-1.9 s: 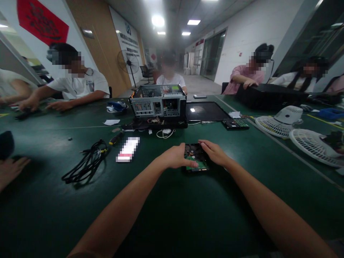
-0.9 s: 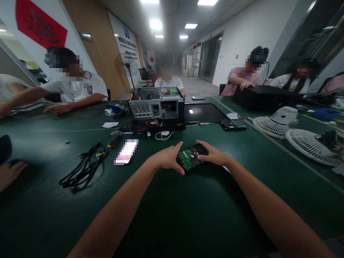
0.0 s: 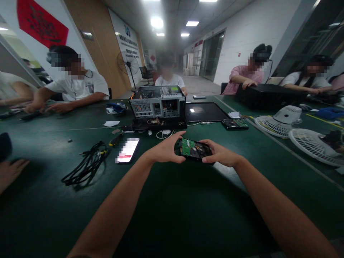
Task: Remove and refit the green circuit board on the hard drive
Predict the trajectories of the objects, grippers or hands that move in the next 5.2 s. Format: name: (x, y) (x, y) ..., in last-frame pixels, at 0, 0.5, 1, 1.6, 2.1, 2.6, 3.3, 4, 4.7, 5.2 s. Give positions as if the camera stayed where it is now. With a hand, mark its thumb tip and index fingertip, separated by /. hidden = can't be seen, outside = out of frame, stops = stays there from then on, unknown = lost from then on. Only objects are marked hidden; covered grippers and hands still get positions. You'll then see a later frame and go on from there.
black hard drive: (193, 150) (197, 151) (196, 145) (260, 141) (259, 138) (258, 137) (195, 158) (189, 163) (187, 159) (182, 158)
green circuit board: (187, 147) (187, 146) (188, 136) (250, 133) (252, 132) (235, 137) (235, 137) (233, 138) (242, 144) (213, 143)
left hand: (184, 159)/(186, 131) (181, 160)/(188, 130) (178, 154)/(178, 121) (179, 154)/(183, 146) (180, 155)/(183, 149) (179, 155)/(182, 149) (175, 149)/(175, 149) (198, 157)/(183, 149) (185, 171)/(184, 150) (175, 170)/(182, 147)
right hand: (203, 155)/(199, 141) (211, 135)/(194, 146) (213, 133)/(191, 142) (273, 136)/(256, 133) (265, 133)/(256, 132) (261, 132)/(254, 131) (206, 153)/(204, 160) (240, 140)/(230, 129) (250, 144)/(244, 139) (217, 145)/(214, 144)

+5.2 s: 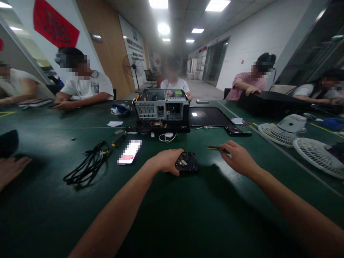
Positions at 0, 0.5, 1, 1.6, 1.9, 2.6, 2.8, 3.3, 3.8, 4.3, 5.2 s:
green circuit board: (217, 149) (187, 159) (190, 158) (189, 162) stops
left hand: (178, 175)/(185, 152) (190, 151)/(184, 159) (188, 161)/(185, 156) (186, 165)/(185, 160) (185, 165)/(184, 159) (187, 168)/(188, 160) (187, 169)/(189, 162) (187, 176)/(190, 163) stops
right hand: (221, 151)/(218, 150) (196, 161)/(189, 155) (198, 160)/(192, 153) (196, 162)/(192, 157) (195, 163)/(192, 155) (193, 164)/(190, 153) (193, 164)/(191, 153) (218, 154)/(218, 151) (231, 150)/(232, 150) (235, 140)/(240, 142) (226, 145)/(226, 145)

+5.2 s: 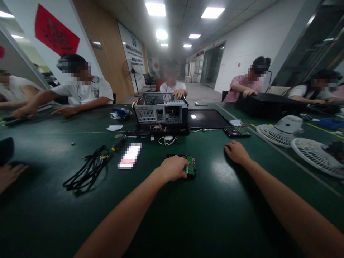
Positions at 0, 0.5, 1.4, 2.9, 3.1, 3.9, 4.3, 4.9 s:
black hard drive: (182, 166) (184, 167) (182, 166) (188, 175) stops
green circuit board: (190, 166) (191, 166) (189, 166) (196, 173) stops
tiny screw: hidden (236, 152) (232, 150) (192, 160) stops
left hand: (186, 177)/(188, 166) (187, 176)/(189, 166) (181, 171)/(180, 152) (185, 167)/(184, 164) stops
right hand: (225, 147)/(225, 147) (241, 152)/(239, 149) (234, 151)/(235, 152) (194, 159)/(194, 159) stops

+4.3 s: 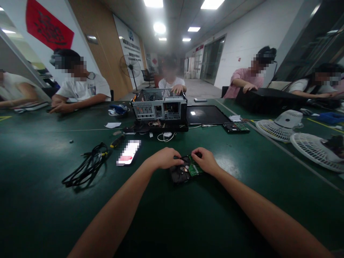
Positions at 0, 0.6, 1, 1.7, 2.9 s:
left hand: (184, 162)/(182, 159) (184, 162)/(182, 159) (184, 162)/(182, 159) (184, 162)/(182, 159) (185, 165)/(177, 166)
right hand: (193, 154)/(193, 155) (194, 154)/(193, 153) (195, 152)/(194, 152) (193, 154)/(193, 155) (197, 160)/(198, 160)

